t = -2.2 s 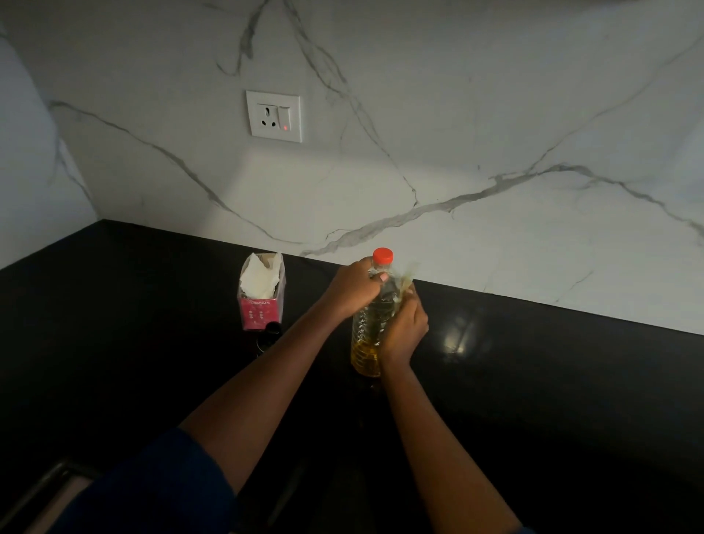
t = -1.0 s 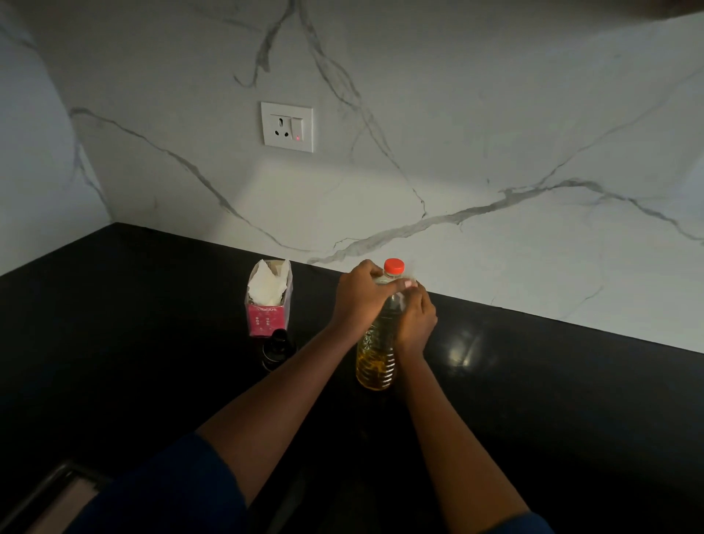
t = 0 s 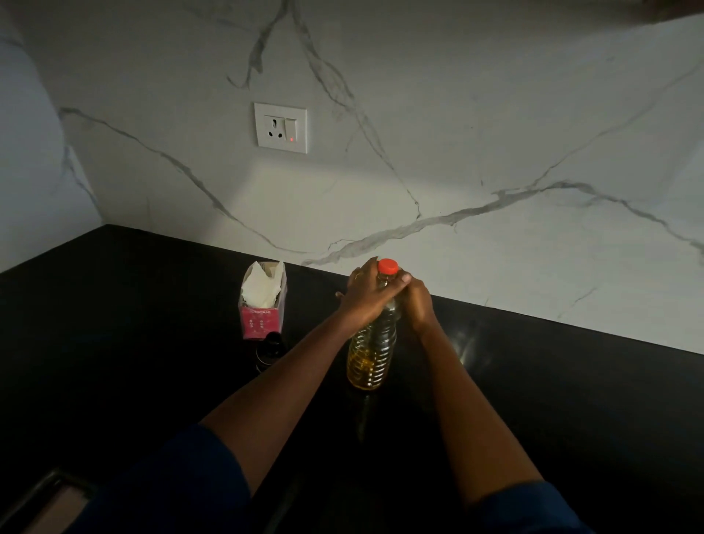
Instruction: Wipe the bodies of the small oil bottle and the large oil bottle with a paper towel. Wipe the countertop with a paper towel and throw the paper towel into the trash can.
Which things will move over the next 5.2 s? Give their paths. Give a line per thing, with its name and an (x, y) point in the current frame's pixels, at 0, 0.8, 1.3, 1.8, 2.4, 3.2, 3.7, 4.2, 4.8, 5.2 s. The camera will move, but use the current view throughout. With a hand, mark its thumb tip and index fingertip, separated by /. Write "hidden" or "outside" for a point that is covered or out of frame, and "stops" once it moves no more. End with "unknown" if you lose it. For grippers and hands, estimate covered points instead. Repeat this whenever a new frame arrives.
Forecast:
large clear oil bottle with red cap: (375, 328) (375, 327) (372, 327) (374, 327) (373, 326) (374, 325) (369, 330) (366, 328) (361, 308) (326, 277)
crumpled white paper towel: (401, 307) (397, 293) (403, 307) (395, 355) (399, 338) (394, 338) (390, 338) (402, 297) (412, 357) (328, 389)
left hand: (413, 274)/(391, 261) (392, 281)/(388, 270) (404, 280)/(383, 268) (404, 283)/(383, 267) (397, 283)/(382, 267) (393, 279)/(373, 251) (398, 285)/(389, 266) (398, 284)/(389, 269) (376, 259)/(373, 251) (339, 225)/(338, 218)
right hand: (390, 272)/(381, 276) (406, 292)/(384, 295) (400, 320)/(394, 309) (392, 364)/(376, 367) (394, 348)/(381, 343) (397, 308)/(382, 314) (391, 352)/(374, 354) (390, 321)/(398, 308) (425, 367)/(424, 354) (318, 407)/(320, 378)

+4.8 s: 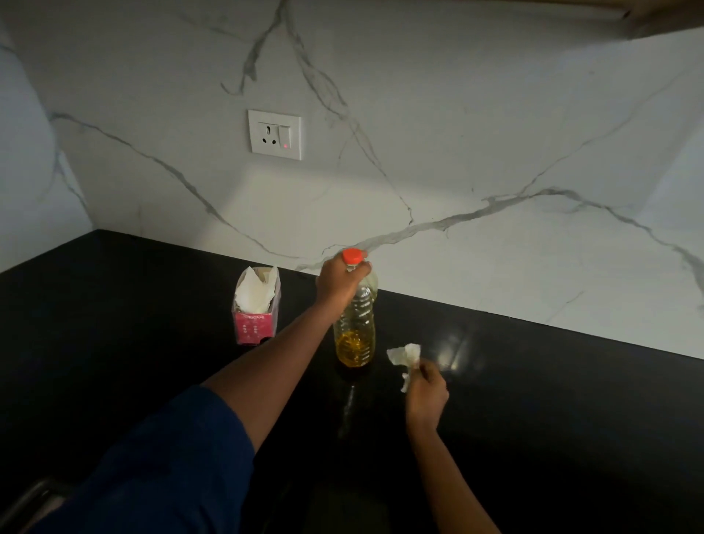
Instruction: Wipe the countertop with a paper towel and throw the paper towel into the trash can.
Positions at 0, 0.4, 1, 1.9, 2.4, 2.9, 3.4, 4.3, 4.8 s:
large clear oil bottle with red cap: (355, 312) (319, 281) (298, 267) (312, 261) (300, 259) (343, 280) (357, 285) stops
small oil bottle with black cap: (269, 359) (269, 359) (269, 359) (269, 359) (269, 359) (269, 359) (269, 359) (267, 372) (236, 356)
crumpled white paper towel: (406, 360) (322, 393) (416, 346) (416, 320) (326, 307) (416, 329) (446, 354) (364, 357) (342, 371)
left hand: (370, 263)/(367, 256) (333, 230)/(332, 222) (306, 214)/(306, 208) (321, 214)/(323, 208) (308, 214)/(309, 208) (357, 237)/(356, 230) (379, 242)/(365, 235) (282, 386)/(263, 339) (258, 364)/(231, 331)
right hand: (418, 370)/(417, 357) (312, 412)/(314, 383) (381, 345)/(406, 334) (395, 324)/(402, 320) (308, 323)/(314, 305) (410, 336)/(411, 327) (434, 361)/(444, 348) (348, 373)/(361, 351) (341, 387)/(343, 365)

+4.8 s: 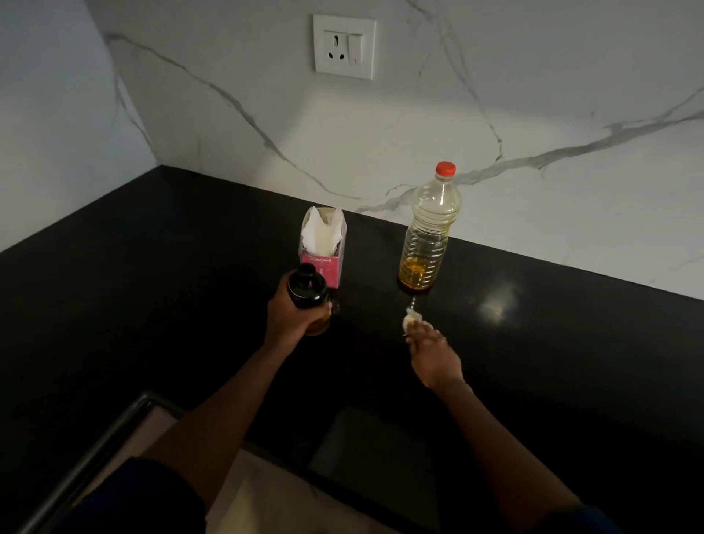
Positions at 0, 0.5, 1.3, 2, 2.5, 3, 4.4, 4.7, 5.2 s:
small oil bottle with black cap: (310, 299) (256, 289) (298, 301) (356, 321) (360, 319) stops
crumpled white paper towel: (412, 322) (301, 331) (382, 334) (537, 422) (453, 385) (388, 427) (451, 301) (413, 358) (472, 464)
left hand: (331, 309)/(303, 273) (280, 297)/(245, 259) (317, 312)/(294, 272) (376, 332)/(351, 292) (378, 330)/(354, 292) (389, 337)/(357, 295) (412, 367)/(403, 352) (408, 353)/(405, 336) (465, 460)/(465, 431)
right hand: (411, 337)/(412, 315) (303, 350)/(301, 325) (370, 349)/(385, 328) (529, 433)/(531, 414) (439, 399)/(449, 376) (391, 467)/(379, 442) (440, 318)/(451, 298) (418, 391)/(402, 358) (472, 460)/(467, 448)

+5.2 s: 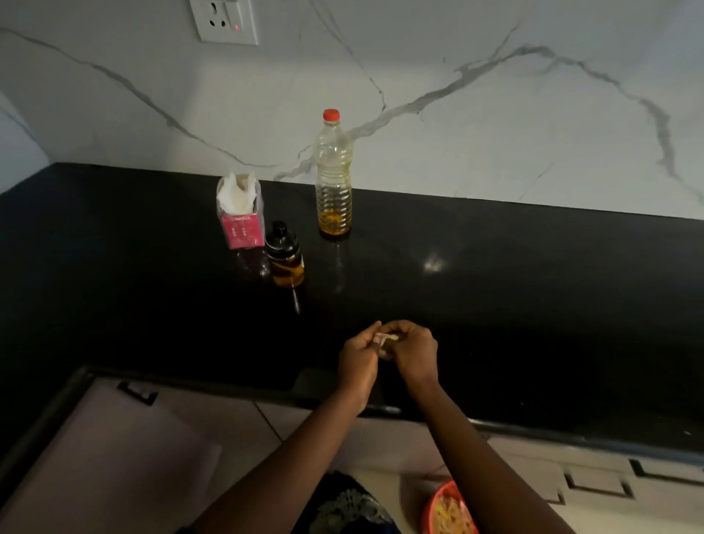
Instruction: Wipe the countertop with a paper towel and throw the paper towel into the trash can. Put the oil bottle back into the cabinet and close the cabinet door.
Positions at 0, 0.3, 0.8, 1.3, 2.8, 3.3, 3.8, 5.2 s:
large clear oil bottle with red cap: (333, 175) (333, 175) (333, 175) (333, 175) (333, 175) (333, 175) (332, 179) (340, 146)
small oil bottle with black cap: (284, 255) (284, 255) (284, 255) (284, 255) (284, 255) (284, 255) (282, 251) (285, 153)
crumpled white paper towel: (385, 344) (386, 392) outside outside hidden hidden hidden hidden
left hand: (379, 342)/(379, 324) (385, 390)/(401, 382) outside outside (343, 434)/(326, 410) (306, 280)/(255, 268) (314, 264)/(273, 246) (312, 169)/(286, 152)
right hand: (384, 340)/(379, 332) (390, 390)/(369, 383) outside outside (389, 435)/(385, 434) (358, 260)/(369, 250) (317, 197)/(350, 176) (315, 165)/(345, 139)

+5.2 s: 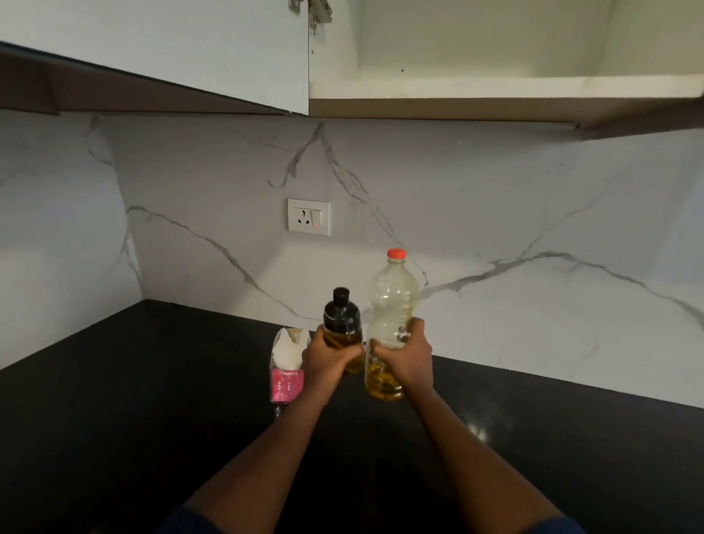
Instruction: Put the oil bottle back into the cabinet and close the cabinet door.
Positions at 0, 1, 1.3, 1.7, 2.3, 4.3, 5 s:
large clear oil bottle with red cap: (391, 326) outside outside outside outside outside hidden
small oil bottle with black cap: (343, 330) outside outside (480, 14) (498, 5) (498, 5) hidden
brown cabinet door with white inner side: (160, 46) (160, 46) (160, 46) (160, 46) (160, 46) outside outside
left hand: (365, 347)/(344, 328) outside (484, 47)/(460, 45) (481, 61)/(452, 57) (479, 50)/(439, 54) unknown
right hand: (368, 344)/(397, 323) outside outside outside (491, 17)/outside unknown

